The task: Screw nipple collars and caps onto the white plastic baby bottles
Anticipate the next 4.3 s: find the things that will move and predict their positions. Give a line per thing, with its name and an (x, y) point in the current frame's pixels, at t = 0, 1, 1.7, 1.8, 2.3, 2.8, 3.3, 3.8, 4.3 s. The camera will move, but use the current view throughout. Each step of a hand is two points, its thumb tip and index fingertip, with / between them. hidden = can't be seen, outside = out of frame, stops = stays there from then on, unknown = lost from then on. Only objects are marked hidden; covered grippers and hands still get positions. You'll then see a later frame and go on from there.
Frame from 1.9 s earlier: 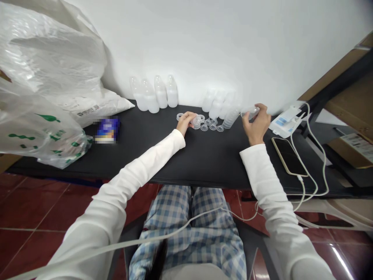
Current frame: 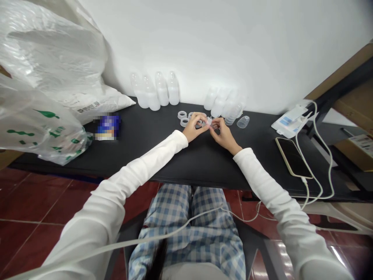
white plastic collar ring: (207, 121) (204, 125) (173, 120) stops
clear silicone nipple: (210, 122) (211, 126) (213, 130) stops
white plastic baby bottle: (153, 99) (153, 99) (153, 99) (153, 99) (153, 99) (154, 96) (182, 104) (195, 120) (201, 123)
clear dome bottle cap: (147, 81) (147, 81) (147, 81) (147, 81) (147, 81) (150, 81) (200, 99) (218, 124) (225, 126)
white plastic collar ring: (149, 87) (149, 87) (149, 87) (149, 87) (149, 87) (151, 86) (195, 100) (212, 123) (218, 125)
clear silicone nipple: (147, 81) (147, 81) (147, 81) (147, 81) (147, 81) (149, 80) (200, 99) (217, 124) (223, 126)
left hand: (212, 126)/(206, 123) (210, 119)/(204, 125) (176, 121)/(168, 116) (176, 123)/(171, 118) (161, 108)/(146, 100) (162, 109)/(151, 104) (181, 114)/(176, 99) (193, 126)/(191, 112) (195, 119)/(195, 116)
right hand: (208, 128)/(211, 123) (208, 130)/(207, 128) (212, 132)/(210, 130) (212, 131)/(210, 127) (215, 125)/(214, 118) (217, 124)/(217, 116) (225, 119)/(221, 112) (220, 122)/(216, 119) (229, 118)/(223, 127)

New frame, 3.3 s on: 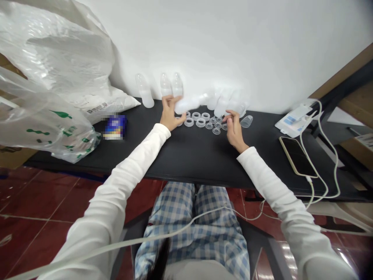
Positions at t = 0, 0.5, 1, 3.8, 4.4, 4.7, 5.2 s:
white plastic baby bottle: (186, 104) (200, 119) (205, 122) hidden (210, 101) stops
clear dome bottle cap: (205, 99) (223, 123) (229, 125) (245, 114) (245, 115) (241, 114) (228, 121)
white plastic collar ring: (199, 100) (216, 122) (223, 124) (241, 111) (241, 113) (237, 113) (219, 121)
clear silicone nipple: (204, 99) (221, 123) (228, 125) (245, 114) (245, 115) (241, 114) (226, 121)
left hand: (185, 114)/(180, 99) (197, 126)/(194, 112) (199, 118)/(198, 116) unknown
right hand: (228, 119)/(224, 111) (224, 122)/(220, 119) (233, 118)/(226, 126) (237, 115)/(245, 108) (236, 115)/(243, 106) (231, 116)/(238, 106) (221, 120)/(223, 120)

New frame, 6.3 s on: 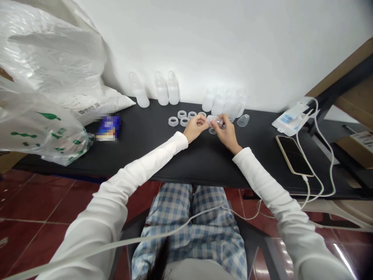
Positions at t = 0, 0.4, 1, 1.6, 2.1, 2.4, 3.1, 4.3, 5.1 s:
clear dome bottle cap: (219, 122) (217, 121) (212, 124) (258, 108) (247, 117) stops
white plastic collar ring: (210, 121) (209, 121) (205, 123) (193, 116) (196, 112) (199, 115) (209, 123) (206, 123) (188, 111)
clear silicone nipple: (216, 121) (215, 121) (209, 124) (197, 115) (198, 110) (202, 112) (211, 123) stops
left hand: (210, 124)/(205, 123) (207, 126)/(203, 122) (204, 120)/(199, 123) (196, 108)/(191, 117) (200, 112)/(195, 115) (204, 116)/(201, 116) (212, 128)/(210, 118) (208, 118)/(206, 121) (188, 99)/(187, 110)
right hand: (210, 121)/(215, 122) (209, 128)/(211, 116) (214, 130)/(204, 130) (247, 107)/(264, 96) (241, 118)/(249, 111) (235, 115)/(233, 110) (212, 127)/(211, 122) (211, 123)/(211, 118) (208, 128)/(207, 123)

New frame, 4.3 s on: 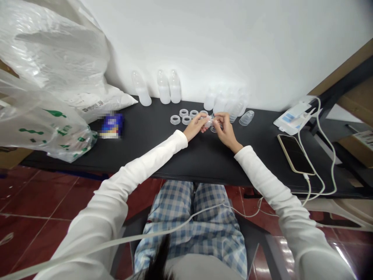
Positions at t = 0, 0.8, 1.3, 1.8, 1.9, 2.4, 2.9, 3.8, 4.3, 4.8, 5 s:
white plastic collar ring: (208, 121) (191, 110) (169, 108) (174, 112) stops
clear silicone nipple: (213, 121) (213, 124) (206, 128) stops
white plastic baby bottle: (143, 94) (143, 94) (143, 94) (143, 94) (143, 94) (143, 92) (160, 100) (201, 120) (201, 119) (201, 121) (199, 118)
clear dome bottle cap: (136, 76) (136, 76) (136, 76) (136, 76) (136, 76) (136, 77) (161, 90) (223, 125) (225, 124) (224, 125) (222, 122)
white plastic collar ring: (139, 82) (139, 82) (139, 82) (139, 82) (139, 82) (139, 83) (161, 95) (218, 124) (218, 123) (218, 124) (215, 120)
clear silicone nipple: (136, 76) (136, 76) (136, 76) (136, 76) (136, 76) (136, 77) (161, 90) (222, 125) (223, 124) (223, 125) (221, 122)
left hand: (210, 116)/(207, 119) (190, 98)/(189, 108) (169, 108)/(165, 105) unknown
right hand: (213, 122)/(213, 116) (210, 126)/(209, 121) (207, 130)/(204, 126) (210, 128)/(205, 125) (211, 127)/(206, 124) (213, 125)/(208, 121) (219, 119)/(216, 113) (227, 118)/(218, 123) (228, 119)/(217, 120) (221, 123)/(218, 118) (214, 126)/(215, 114)

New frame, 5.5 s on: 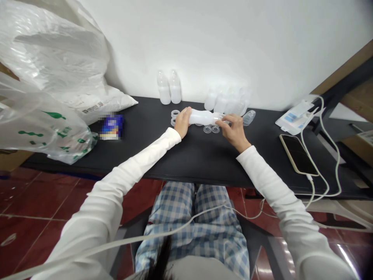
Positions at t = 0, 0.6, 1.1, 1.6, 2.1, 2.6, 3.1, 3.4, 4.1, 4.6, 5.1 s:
white plastic baby bottle: (200, 117) (200, 118) (198, 113) (190, 94) (201, 96) (209, 99) stops
clear dome bottle cap: (223, 120) (223, 122) (221, 116) (242, 113) (249, 113) (246, 113) (227, 115) (222, 118) (218, 118) (214, 116) (209, 118)
white plastic collar ring: (217, 118) (216, 120) (214, 114) (238, 108) (245, 108) (242, 109) (221, 113) (214, 117) (208, 117) (205, 115) (200, 119)
clear silicone nipple: (222, 120) (222, 122) (220, 116) (241, 112) (248, 112) (245, 112) (225, 115) (220, 118) (216, 118) (211, 116) (205, 118)
left hand: (191, 104)/(191, 116) (191, 108)/(191, 114) (185, 99)/(189, 111) (196, 103)/(188, 89) (202, 109)/(197, 93) (207, 108)/(206, 89) (210, 113)/(211, 116) (212, 116)/(212, 119) (207, 118)/(205, 120) (202, 116)/(202, 118) (202, 113)/(196, 119)
right hand: (221, 121)/(214, 122) (215, 126)/(216, 114) (221, 122)/(217, 121) (231, 116)/(243, 105) (237, 113)/(253, 102) (234, 113)/(247, 104) (218, 118)/(225, 109) (214, 114)/(218, 117) (209, 115)/(214, 117) (206, 120)/(209, 113) (214, 122)/(203, 122)

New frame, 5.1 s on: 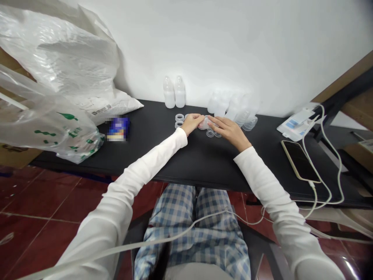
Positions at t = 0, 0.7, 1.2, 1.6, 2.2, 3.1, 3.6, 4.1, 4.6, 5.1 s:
clear dome bottle cap: (212, 123) (272, 107) (261, 114) (256, 117) stops
white plastic collar ring: (204, 123) (195, 113) (195, 114) (206, 115) (209, 124) (202, 125) (199, 131) stops
clear silicone nipple: (208, 123) (200, 112) (200, 114) (212, 115) (212, 125) (232, 119) (227, 130) (225, 132) stops
left hand: (205, 117)/(200, 123) (195, 103)/(192, 115) (197, 105)/(192, 115) (207, 117)/(205, 119) (212, 122)/(207, 118) (205, 125)/(200, 119) (200, 135)/(198, 131) (204, 132)/(207, 123) (204, 126)/(209, 118) (185, 107)/(182, 96)
right hand: (217, 126)/(206, 126) (263, 106)/(276, 100) (258, 111)/(261, 109) (219, 123)/(218, 113) (211, 128)/(210, 126) (229, 120)/(228, 114) (229, 133)/(225, 128) (227, 135)/(224, 132) (228, 134)/(222, 132) (228, 123)/(223, 121)

